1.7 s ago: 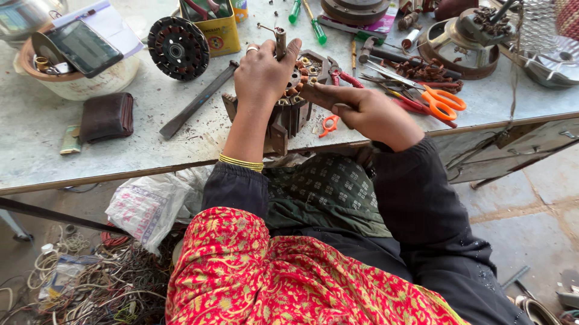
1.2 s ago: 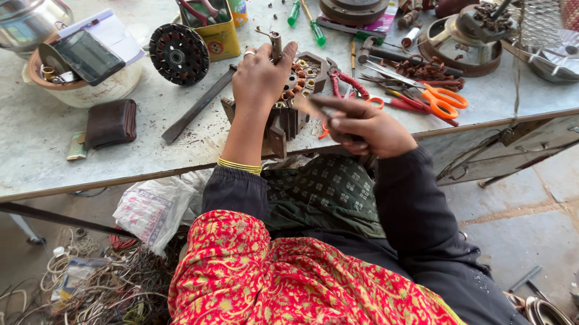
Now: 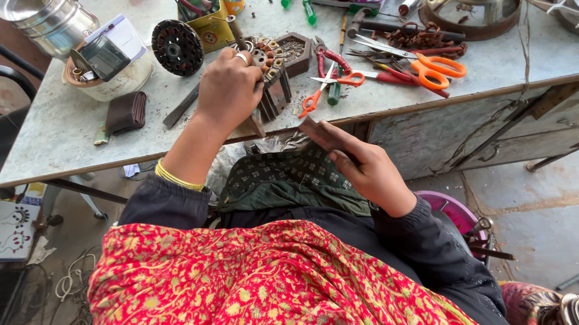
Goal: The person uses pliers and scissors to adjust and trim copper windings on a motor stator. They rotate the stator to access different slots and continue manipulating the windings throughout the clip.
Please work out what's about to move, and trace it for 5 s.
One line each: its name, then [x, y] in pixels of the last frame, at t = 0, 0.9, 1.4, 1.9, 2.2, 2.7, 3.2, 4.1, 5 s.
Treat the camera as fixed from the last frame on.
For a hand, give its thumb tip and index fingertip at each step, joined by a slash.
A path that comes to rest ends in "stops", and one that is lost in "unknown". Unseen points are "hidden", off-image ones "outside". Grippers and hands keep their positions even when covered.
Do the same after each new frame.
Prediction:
flat rusty metal bar: [320, 135] [314, 139] [306, 143] [305, 143] stops
left hand: [261, 83]/[257, 78] [232, 71]/[222, 65] [240, 84]/[234, 70] [243, 75]/[233, 70] [219, 67]/[212, 60] [245, 77]/[239, 71] [242, 75]/[235, 68] [239, 81]/[237, 66] [247, 101]/[236, 71]
right hand: [333, 157]/[324, 122] [330, 160]/[318, 124] [322, 164]/[310, 129] [320, 163]/[308, 128] [320, 165]/[308, 129] [319, 165]/[307, 131] stops

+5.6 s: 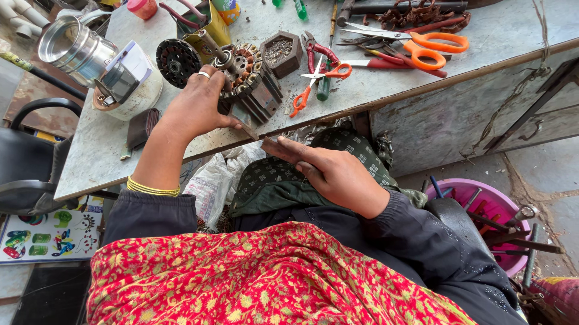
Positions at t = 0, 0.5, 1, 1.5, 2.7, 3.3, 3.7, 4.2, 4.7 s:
flat rusty metal bar: [283, 152] [284, 151] [284, 153] [282, 152] [281, 154] [275, 162] stops
left hand: [240, 128]/[225, 84] [240, 129]/[223, 87] [228, 95]/[223, 88] [225, 93]/[222, 88] [231, 92]/[214, 88] [233, 93]/[210, 82] [213, 74]/[193, 68] [214, 94]/[207, 87] [219, 96]/[199, 84]
right hand: [299, 170]/[280, 136] [300, 169]/[281, 137] [300, 171]/[281, 138] [299, 171]/[280, 138] [298, 172]/[279, 138] [294, 179]/[272, 145] [295, 178]/[273, 144] [293, 182]/[272, 149] [292, 183]/[272, 149]

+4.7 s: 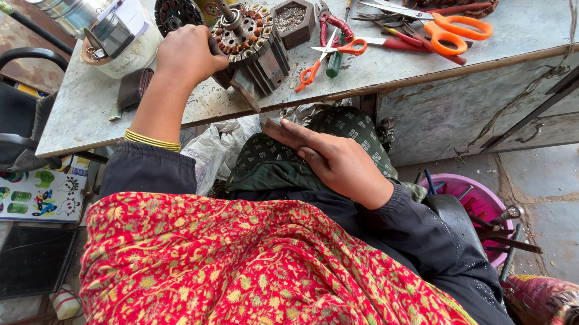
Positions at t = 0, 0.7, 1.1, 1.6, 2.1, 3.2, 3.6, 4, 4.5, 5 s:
left hand: [225, 60]/[204, 44] [220, 58]/[207, 47] [214, 57]/[208, 50] [164, 36]/[163, 33] [234, 56]/[226, 49] [238, 69]/[228, 58] [242, 73]/[233, 57] [239, 67]/[230, 58] [231, 65]/[225, 62] [231, 65]/[224, 66]

